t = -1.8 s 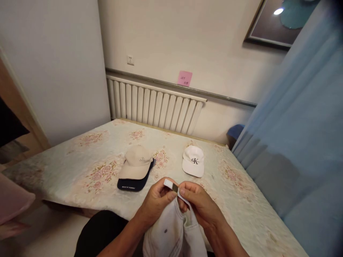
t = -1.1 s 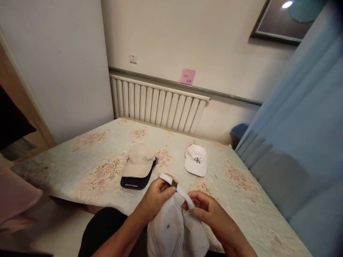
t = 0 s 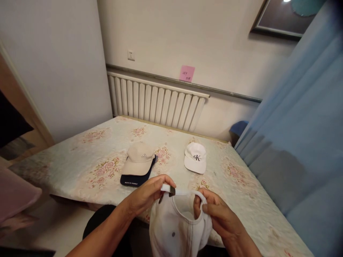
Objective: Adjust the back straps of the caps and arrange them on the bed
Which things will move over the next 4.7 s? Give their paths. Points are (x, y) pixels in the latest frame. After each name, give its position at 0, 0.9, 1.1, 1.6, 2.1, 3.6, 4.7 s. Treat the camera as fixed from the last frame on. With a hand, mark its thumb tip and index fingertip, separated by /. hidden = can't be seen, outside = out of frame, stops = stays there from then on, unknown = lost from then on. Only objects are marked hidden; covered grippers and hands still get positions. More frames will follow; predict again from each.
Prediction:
left hand: (165, 180)/(174, 187) (176, 197)/(174, 192) (175, 196)/(172, 192) (174, 196)/(170, 191) (172, 195)/(168, 190) (167, 187)/(171, 190) (167, 193)/(170, 191)
right hand: (203, 206)/(198, 204) (197, 199)/(198, 209) (197, 201)/(198, 209) (196, 203)/(198, 212) (196, 203)/(197, 210) (197, 197)/(197, 204) (196, 197)/(197, 205)

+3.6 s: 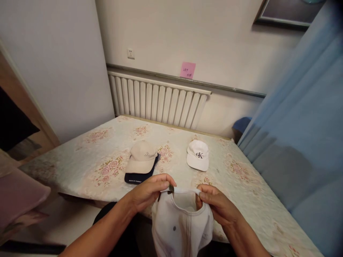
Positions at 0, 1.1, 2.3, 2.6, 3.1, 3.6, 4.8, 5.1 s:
white baseball cap with small dark polo logo: (182, 224) (180, 225) (180, 226) (180, 226) (180, 227) (180, 226) (185, 213) (191, 216)
left hand: (170, 184)/(174, 187) (170, 190)/(173, 188) (171, 195)/(174, 190) (170, 197)/(173, 191) (170, 198)/(173, 191) (171, 193)/(174, 191) (163, 185)/(174, 182) (170, 197)/(178, 199)
right hand: (200, 194)/(200, 201) (199, 194)/(200, 202) (199, 195)/(200, 202) (199, 196)/(200, 202) (199, 195)/(200, 203) (199, 194)/(200, 201) (209, 188)/(205, 187) (209, 183)/(206, 181)

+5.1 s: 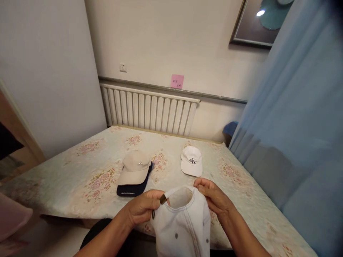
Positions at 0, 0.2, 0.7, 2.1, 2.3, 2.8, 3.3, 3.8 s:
white baseball cap with small dark polo logo: (182, 223) (181, 221) (179, 223) (165, 227) (163, 231) (155, 236) (156, 231) (159, 215)
left hand: (161, 205)/(170, 207) (160, 192)/(165, 197) (161, 192)/(175, 206) (161, 212)/(159, 215) (162, 211)/(159, 213) (166, 210)/(163, 213) (161, 205)/(161, 209) (167, 190)/(163, 193)
right hand: (199, 188)/(196, 187) (197, 186)/(196, 185) (188, 184)/(187, 184) (173, 207)/(174, 206) (175, 209)/(174, 207) (174, 212)/(172, 211) (182, 214)/(182, 212) (189, 191)/(190, 192)

